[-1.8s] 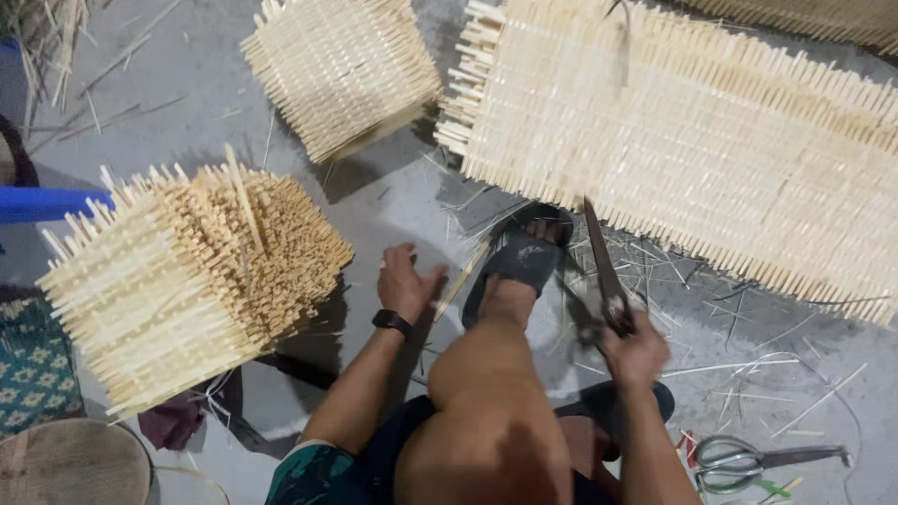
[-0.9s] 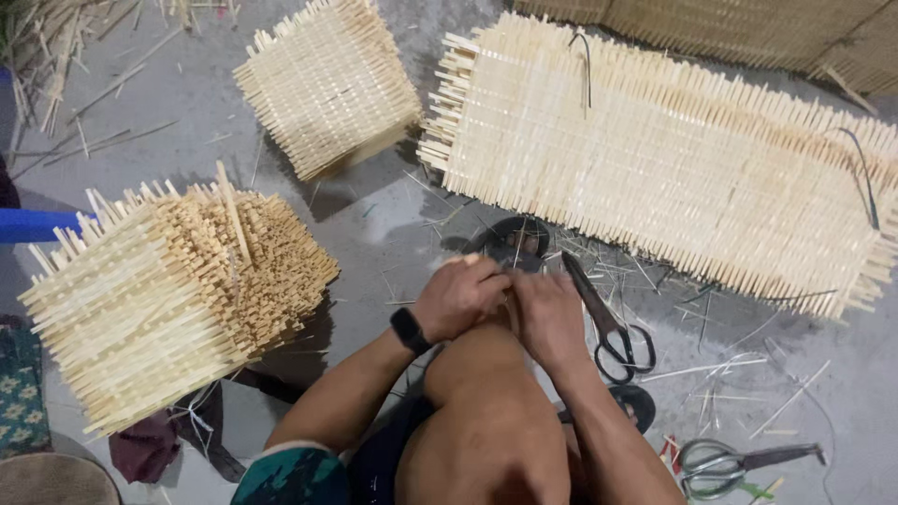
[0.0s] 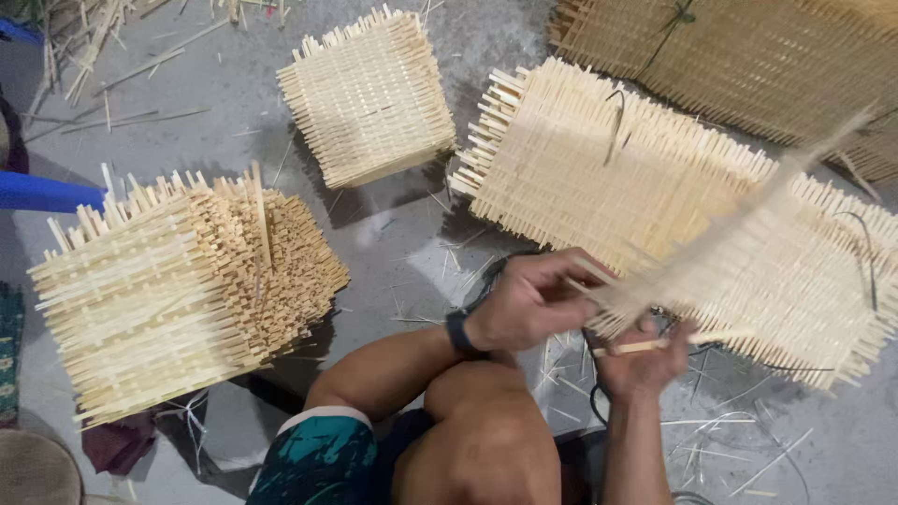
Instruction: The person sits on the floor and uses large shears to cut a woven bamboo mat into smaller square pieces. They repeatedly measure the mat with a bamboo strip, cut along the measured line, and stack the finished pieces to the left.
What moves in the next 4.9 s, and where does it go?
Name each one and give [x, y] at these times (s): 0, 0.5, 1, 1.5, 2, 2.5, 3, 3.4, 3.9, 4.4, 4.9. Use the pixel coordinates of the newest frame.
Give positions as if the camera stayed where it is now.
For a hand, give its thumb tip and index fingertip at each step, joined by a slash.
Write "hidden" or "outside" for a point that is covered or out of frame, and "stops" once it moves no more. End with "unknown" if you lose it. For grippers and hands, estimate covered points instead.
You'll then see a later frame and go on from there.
bamboo measuring strip: [673, 341] [753, 350] [728, 319] [721, 320] [718, 313] [712, 317] [712, 346] [684, 267] [642, 148] [819, 200] [640, 232]
long woven bamboo mat: [730, 224] [694, 238] [676, 227] [677, 228] [678, 222] [685, 222] [684, 224] [708, 245] [700, 239] [701, 206] [680, 261]
left hand: [586, 300]/[602, 275] [498, 211]/[489, 194] [497, 197]/[460, 176] [500, 199]/[469, 188] [503, 199]/[479, 192] [501, 199]/[478, 199] [517, 214]/[498, 190] [564, 225]/[559, 187] [579, 239]/[579, 184] [597, 217]/[594, 219] [554, 240]/[546, 238]
right hand: [702, 318]/[652, 317] [725, 310]/[720, 312] [699, 283]/[691, 288] [695, 285]/[687, 290] [691, 278]/[684, 283] [689, 291]/[680, 297] [648, 344]/[650, 347] [538, 224]/[587, 184] [602, 180]/[589, 187] [802, 296]/[811, 278] [738, 457]/[760, 442]

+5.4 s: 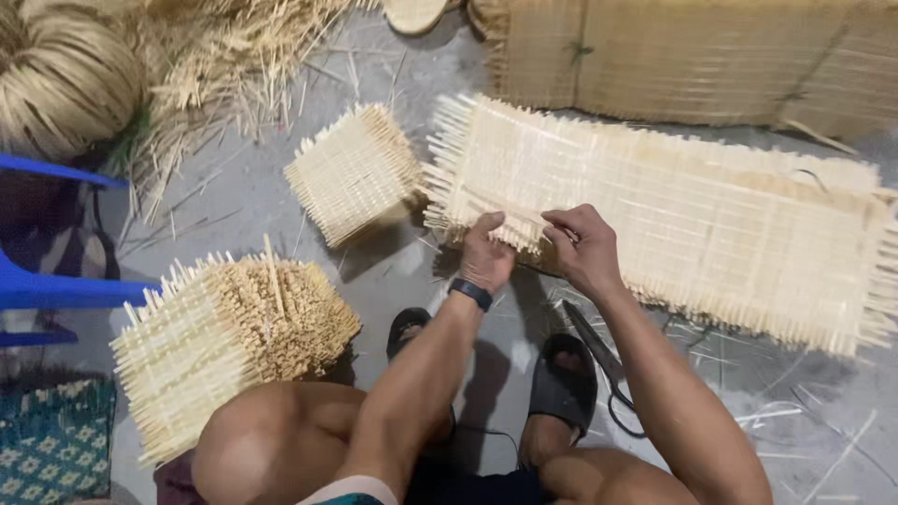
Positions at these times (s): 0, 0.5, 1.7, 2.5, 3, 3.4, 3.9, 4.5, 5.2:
large black shears: [606, 362] [606, 362] [610, 356] [560, 273] [566, 259] [557, 251] [567, 238] [561, 230] [588, 206]
bamboo measuring strip: [516, 213] [491, 196] [510, 203] [515, 205] [496, 211] [499, 211] [504, 216] [502, 221] [507, 225]
long woven bamboo mat: [659, 224] [643, 209] [642, 187] [647, 191] [634, 192] [639, 192] [644, 198] stops
left hand: [497, 219]/[497, 215] [512, 191]/[512, 191] [510, 190]/[508, 188] [513, 193]/[513, 191] [528, 213]/[526, 213] [530, 213]/[527, 213] [534, 218]/[532, 217] [531, 223]/[530, 222] [536, 222]/[540, 218]
right hand: [548, 231]/[547, 217] [531, 204]/[530, 188] [602, 374]/[588, 354] [543, 301]/[543, 315] [553, 269]/[544, 294] [543, 269]/[537, 288] [553, 263]/[551, 274] [544, 258]/[547, 266] [583, 223]/[564, 253]

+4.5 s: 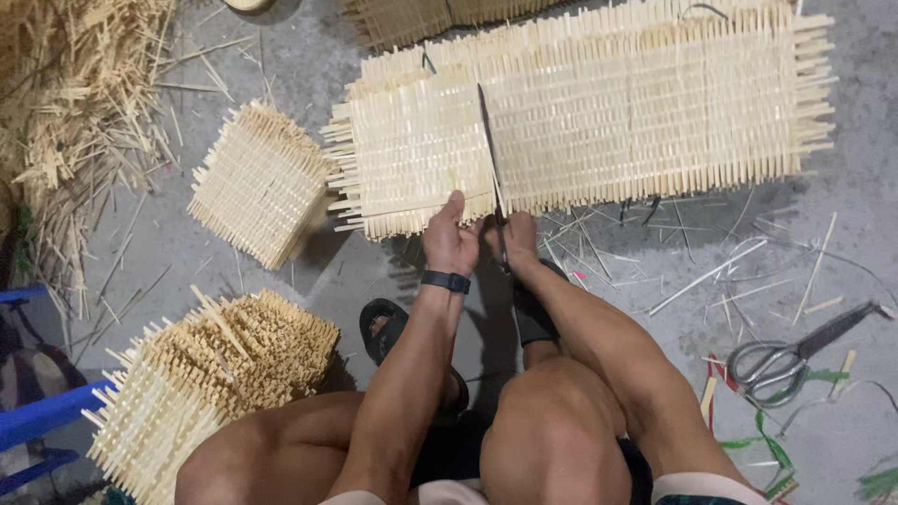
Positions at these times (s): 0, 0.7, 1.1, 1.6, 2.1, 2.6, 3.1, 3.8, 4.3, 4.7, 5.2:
large black shears: [497, 189] [499, 161] [499, 162] [497, 149] [498, 230] [462, 263] [464, 254] stops
bamboo measuring strip: [428, 205] [430, 208] [432, 206] [429, 211] [409, 200] [339, 170] [446, 125] [581, 144] [533, 155] stops
long woven bamboo mat: [578, 123] [576, 130] [579, 132] [591, 133] [640, 123] [640, 123] [640, 123] [640, 123] [640, 123] [642, 136] [643, 140]
square woven piece with long fringe: hidden hidden hidden hidden [391, 136] [354, 97] [431, 61] [251, 174] [235, 186] stops
left hand: [455, 197]/[459, 194] [455, 196]/[460, 190] [456, 196]/[458, 193] [456, 197]/[458, 192] [429, 192]/[436, 184] [384, 183]/[387, 187] [382, 162]/[360, 165] [238, 225]/[230, 226] [454, 176]/[433, 153] [499, 171]/[479, 156] [506, 161]/[499, 148]
right hand: [489, 224]/[497, 230] [499, 181]/[495, 216] [497, 213]/[506, 214] [483, 201]/[494, 206] [473, 247]/[484, 253] [487, 270]/[501, 253] [468, 180]/[463, 170] [561, 191]/[565, 192] [586, 141]/[583, 138] stops

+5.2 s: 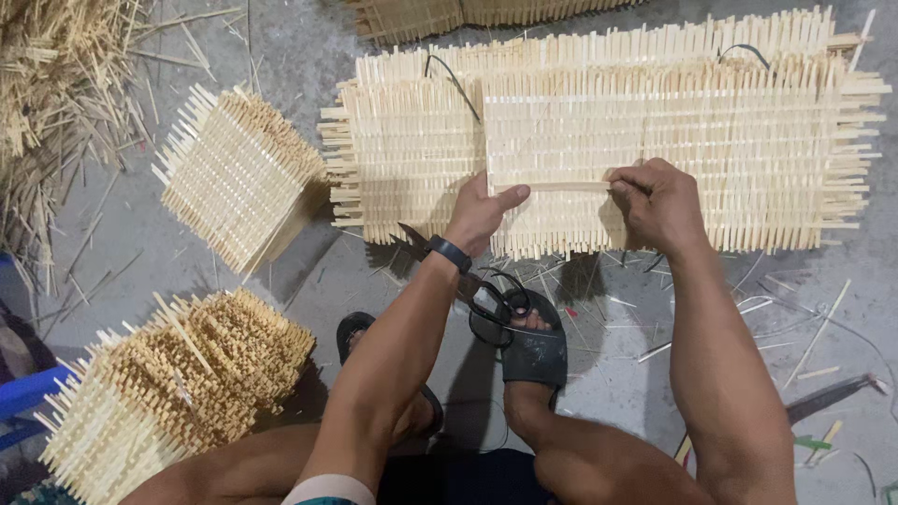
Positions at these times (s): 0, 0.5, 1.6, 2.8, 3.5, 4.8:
large black shears: [471, 288] [471, 291] [541, 307] [526, 293] [528, 275] [527, 238]
bamboo measuring strip: [553, 187] [597, 196] [447, 205] [444, 231] stops
long woven bamboo mat: [673, 171] [659, 159] [525, 165] [517, 169] [531, 171] [534, 201]
left hand: [524, 192]/[517, 173] [531, 193]/[522, 165] [399, 199]/[401, 173] [479, 234]/[483, 235] [491, 239]/[495, 240] [491, 262]/[495, 261]
right hand: [614, 188]/[611, 177] [488, 326]/[503, 295] [537, 323]/[522, 336] [512, 313]/[513, 326] [515, 292]/[511, 309] [518, 278]/[516, 296]

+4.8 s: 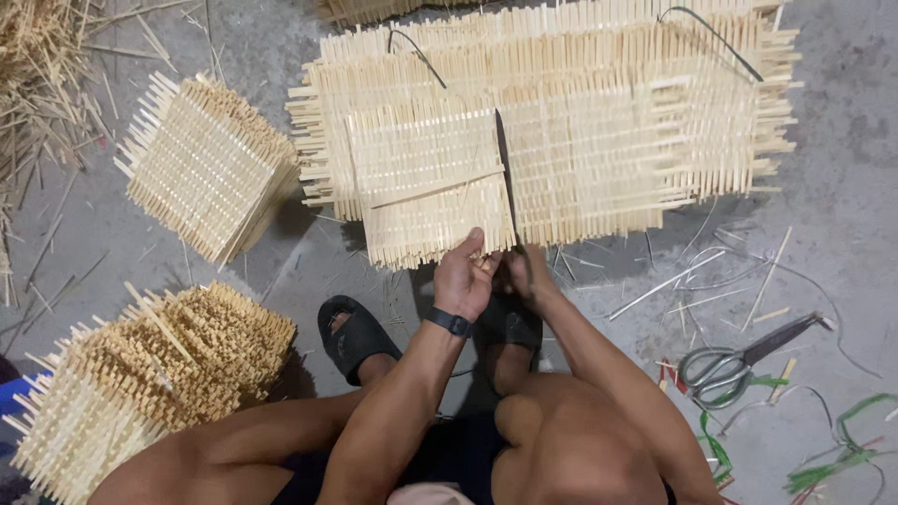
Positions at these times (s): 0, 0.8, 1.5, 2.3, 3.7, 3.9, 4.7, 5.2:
large black shears: [508, 203] [514, 178] [513, 170] [513, 164] [505, 258] stops
bamboo measuring strip: [436, 188] [436, 188] [436, 188] [436, 188] hidden [500, 122] [572, 269] [657, 276]
long woven bamboo mat: [512, 175] [518, 163] [521, 170] [592, 162] [558, 158] [672, 160] [600, 159] [237, 61]
square woven bamboo piece: hidden hidden hidden [435, 197] [542, 183] [667, 181] [596, 166] [199, 76]
left hand: [475, 232]/[479, 232] [479, 233]/[479, 230] [476, 237]/[478, 234] [479, 240]/[481, 237] [504, 256]/[488, 225] [518, 194]/[515, 146] [544, 179]/[529, 171] [237, 145]/[241, 148]
right hand: [502, 249]/[501, 267] [505, 223]/[511, 224] [502, 214]/[511, 216] [503, 201]/[510, 204] [654, 186]/[709, 140] [692, 213]/[708, 183] [599, 214]/[595, 224] [598, 283]/[583, 297]

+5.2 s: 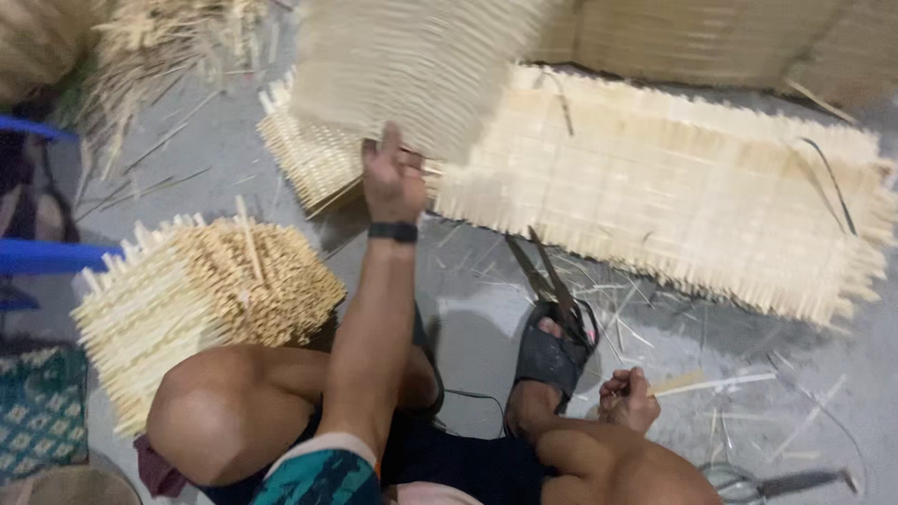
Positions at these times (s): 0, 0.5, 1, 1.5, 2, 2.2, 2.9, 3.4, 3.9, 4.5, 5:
large black shears: [561, 295] [561, 295] [561, 294] [631, 355] stops
bamboo measuring strip: [709, 384] [638, 353] hidden hidden hidden [656, 300] [644, 301] [644, 299] [746, 304] [710, 281] [646, 304]
long woven bamboo mat: [414, 63] [342, 142] hidden hidden hidden hidden hidden hidden hidden hidden hidden
square woven bamboo piece: [410, 67] [337, 140] stops
left hand: [390, 130]/[390, 133] [349, 174]/[352, 172] [449, 198]/[445, 206] [466, 210]/[444, 207] [468, 211]/[454, 208] [472, 209]/[455, 204] [479, 198]/[448, 193] [482, 197]/[473, 191] [479, 199]/[477, 196] [478, 199]/[461, 202] [485, 197]/[459, 197]
right hand: [638, 371]/[617, 378] [621, 350]/[604, 358] [568, 318]/[576, 293] [623, 358]/[642, 347] [616, 325]/[616, 326] [628, 313]/[624, 317] [617, 312]/[611, 317] [622, 303]/[610, 311] [709, 274]/[705, 287] [676, 280]/[665, 298] [632, 327]/[629, 336]

